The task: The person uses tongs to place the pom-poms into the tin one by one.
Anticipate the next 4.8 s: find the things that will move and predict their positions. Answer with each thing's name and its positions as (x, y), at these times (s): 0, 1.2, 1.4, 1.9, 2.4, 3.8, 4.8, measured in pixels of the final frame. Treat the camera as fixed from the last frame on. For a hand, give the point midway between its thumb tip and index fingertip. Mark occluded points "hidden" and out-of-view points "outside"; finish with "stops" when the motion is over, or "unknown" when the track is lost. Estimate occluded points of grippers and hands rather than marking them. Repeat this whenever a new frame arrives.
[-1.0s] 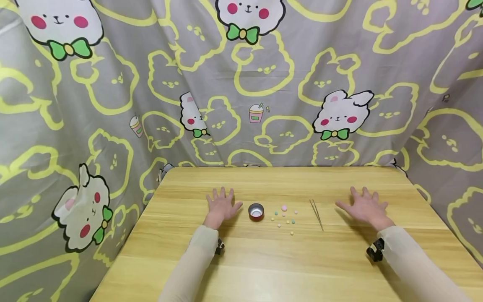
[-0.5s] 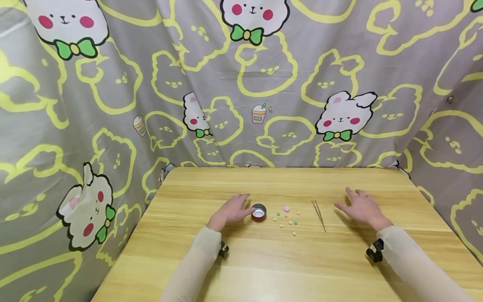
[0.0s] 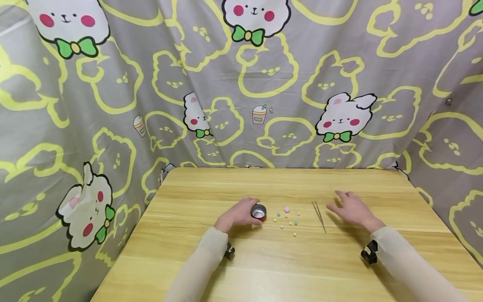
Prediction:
metal tongs: (319, 216) (319, 215) (319, 211) (319, 209) (320, 209) (317, 213) (308, 226)
right hand: (333, 199) (319, 211) (319, 211) (319, 210) (321, 210) (318, 217) (308, 230)

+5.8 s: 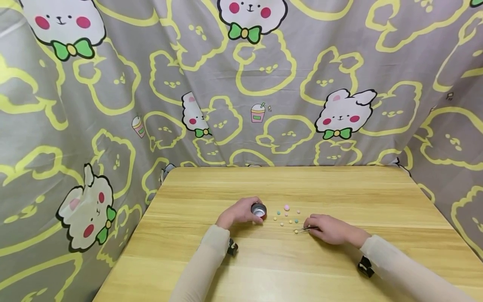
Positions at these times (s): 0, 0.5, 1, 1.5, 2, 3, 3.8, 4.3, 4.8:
metal tongs: (306, 229) (307, 229) (309, 222) (309, 214) (306, 209) (297, 203) (281, 201) (272, 205) (269, 206)
small yellow pom-pom: (296, 231) (296, 232) (297, 225) (297, 214) (294, 209) (286, 204) (269, 202) (262, 208) (260, 211)
right hand: (308, 232) (309, 233) (309, 227) (308, 217) (306, 212) (298, 207) (279, 204) (273, 207) (269, 209)

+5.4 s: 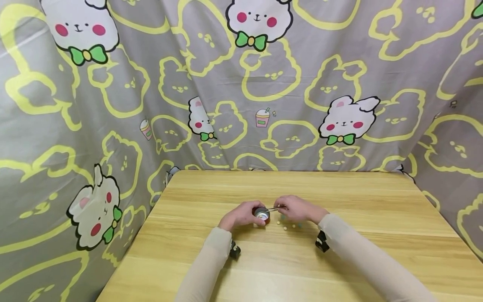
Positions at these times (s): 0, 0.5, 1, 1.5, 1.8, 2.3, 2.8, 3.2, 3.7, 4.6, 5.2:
metal tongs: (277, 209) (284, 206) (298, 207) (309, 215) (311, 219) (311, 222) (312, 224) (313, 223) (313, 224) (313, 217) (309, 210)
small teal pom-pom: (300, 226) (300, 226) (300, 226) (300, 226) (300, 226) (300, 226) (300, 226) (300, 226) (302, 226) (302, 217) (298, 211)
right hand: (277, 211) (285, 209) (300, 210) (311, 218) (313, 221) (314, 225) (313, 227) (316, 226) (316, 227) (316, 220) (311, 213)

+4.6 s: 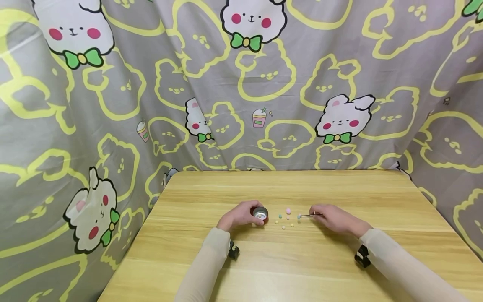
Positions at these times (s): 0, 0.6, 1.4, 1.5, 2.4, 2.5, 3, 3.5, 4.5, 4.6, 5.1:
metal tongs: (310, 216) (307, 209) (293, 202) (291, 202) (275, 206) (274, 207) (271, 208) (270, 209) (272, 207) (273, 205) (286, 205)
small teal pom-pom: (300, 216) (295, 210) (281, 203) (280, 203) (264, 208) (263, 210) (261, 213) stops
right hand: (313, 219) (308, 212) (295, 205) (294, 205) (277, 208) (276, 210) (273, 211) (272, 211) (274, 209) (276, 209) (288, 207)

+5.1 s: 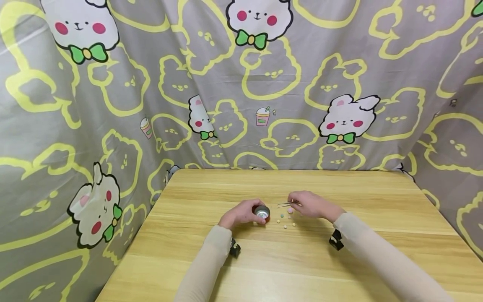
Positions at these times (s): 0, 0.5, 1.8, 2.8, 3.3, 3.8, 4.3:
metal tongs: (288, 204) (299, 205) (305, 220) (305, 221) (305, 221) (306, 216) (305, 210)
small yellow pom-pom: (294, 224) (294, 224) (294, 224) (294, 224) (295, 224) (295, 218) (294, 210)
right hand: (291, 206) (301, 207) (307, 224) (307, 225) (307, 224) (308, 220) (307, 213)

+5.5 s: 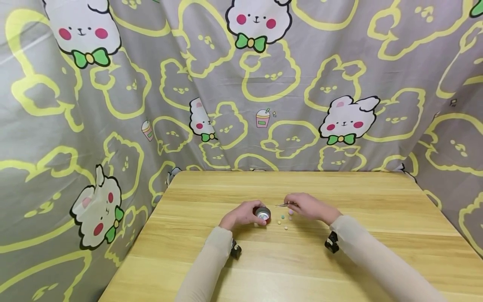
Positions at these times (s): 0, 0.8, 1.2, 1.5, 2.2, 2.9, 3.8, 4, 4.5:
metal tongs: (286, 205) (278, 206) (275, 208) (274, 208) (280, 208) (294, 222) (295, 224) stops
small yellow pom-pom: (275, 206) (268, 208) (265, 212) stops
right hand: (287, 207) (279, 209) (277, 211) (276, 210) (282, 211) (295, 224) (296, 228) stops

